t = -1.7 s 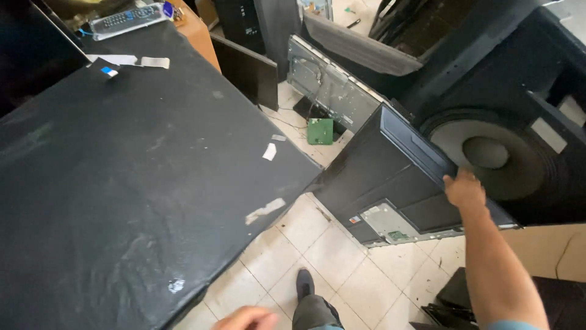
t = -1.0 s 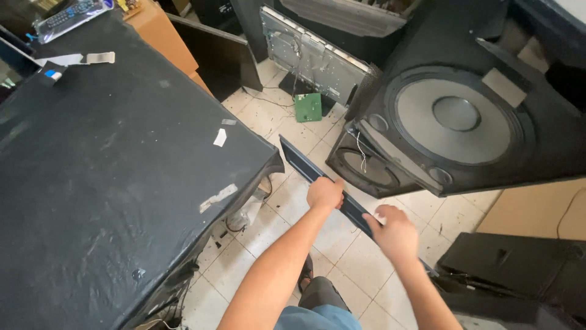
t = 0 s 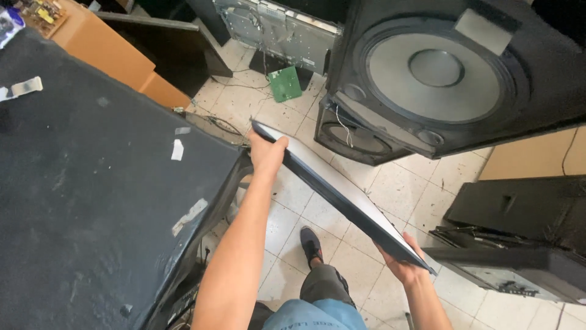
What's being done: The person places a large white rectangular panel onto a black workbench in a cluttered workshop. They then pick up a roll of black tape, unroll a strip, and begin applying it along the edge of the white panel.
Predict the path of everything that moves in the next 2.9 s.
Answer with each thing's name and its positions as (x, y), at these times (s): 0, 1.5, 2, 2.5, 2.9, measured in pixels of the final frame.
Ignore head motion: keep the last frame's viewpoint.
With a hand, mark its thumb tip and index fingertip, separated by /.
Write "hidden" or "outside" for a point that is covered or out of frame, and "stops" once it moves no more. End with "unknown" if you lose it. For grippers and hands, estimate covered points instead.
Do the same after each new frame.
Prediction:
large white rectangular panel with black frame: (341, 191) hidden outside outside outside
right hand: (403, 233)/(389, 234) outside outside outside (117, 120)/(147, 106)

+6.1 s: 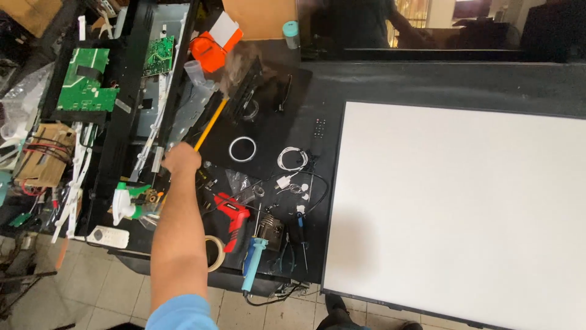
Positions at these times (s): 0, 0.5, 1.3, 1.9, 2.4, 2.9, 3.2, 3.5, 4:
feather duster with yellow handle: (209, 126) (192, 105) (462, 166) outside outside outside outside outside outside
left hand: (193, 151)/(182, 151) (182, 136)/(177, 137) (464, 218)/(457, 198) outside/(584, 196) outside outside outside outside outside

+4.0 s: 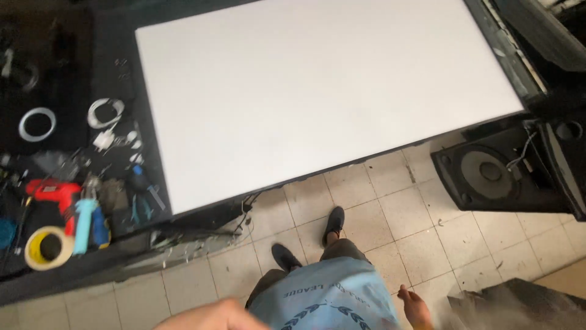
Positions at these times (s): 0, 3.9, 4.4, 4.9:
large white rectangular panel with black frame: (325, 92) (332, 79) (298, 137) (310, 107)
right hand: (402, 282)/(397, 295) outside outside (557, 82)/(555, 82)

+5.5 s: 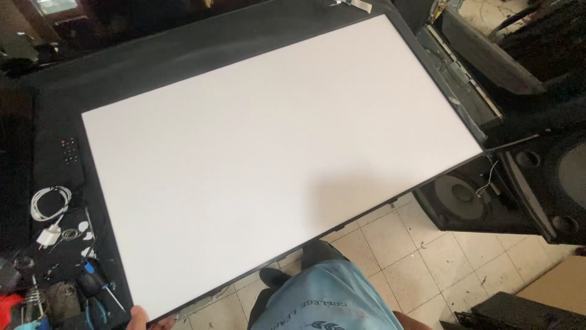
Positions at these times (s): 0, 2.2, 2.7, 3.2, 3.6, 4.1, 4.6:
large white rectangular panel with black frame: (279, 156) (296, 138) stops
thin roll of black tape: hidden outside outside outside (191, 238) (283, 236) (268, 239)
left hand: (117, 288)/(135, 290) (103, 142)/(105, 142) (3, 235)/outside (4, 209)/(2, 207) (208, 261)/(208, 258) (276, 262)/(277, 257) (271, 263)/(282, 256)

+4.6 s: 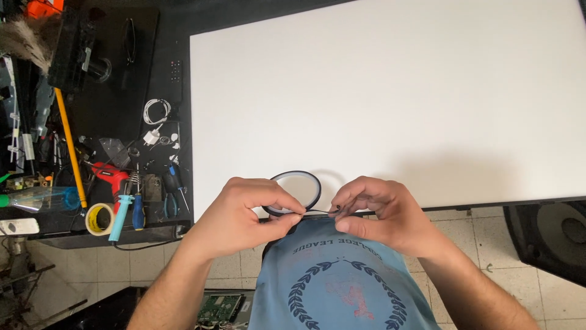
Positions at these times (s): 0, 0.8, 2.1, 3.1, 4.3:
thin roll of black tape: (292, 192) (241, 275) (198, 271) (228, 274) (254, 261)
small cutting pliers with teal handles: (170, 204) (170, 204) (180, 197) (227, 260) (248, 262)
left hand: (295, 217)/(306, 214) (258, 280)/(272, 257) (190, 200)/(185, 209) (207, 277)/(209, 294) (269, 261)/(242, 284)
right hand: (338, 228)/(335, 205) (291, 252)/(283, 251) (239, 255)/(238, 262) (267, 248)/(272, 259) (274, 246)/(272, 251)

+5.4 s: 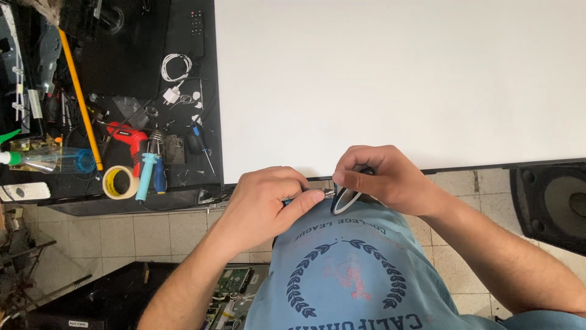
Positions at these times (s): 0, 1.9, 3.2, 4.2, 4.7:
thin roll of black tape: (352, 191) (332, 174) (326, 230) (295, 219) (331, 210)
small cutting pliers with teal handles: (298, 198) (270, 238) (284, 228) (271, 208) (221, 162)
left hand: (320, 190)/(290, 214) (273, 249)/(283, 236) (324, 239)/(283, 258) (303, 210)/(287, 225) (230, 152)/(231, 162)
right hand: (338, 182)/(332, 187) (320, 150)/(321, 152) (397, 170)/(389, 169) (358, 208)/(349, 196) (329, 194)/(322, 189)

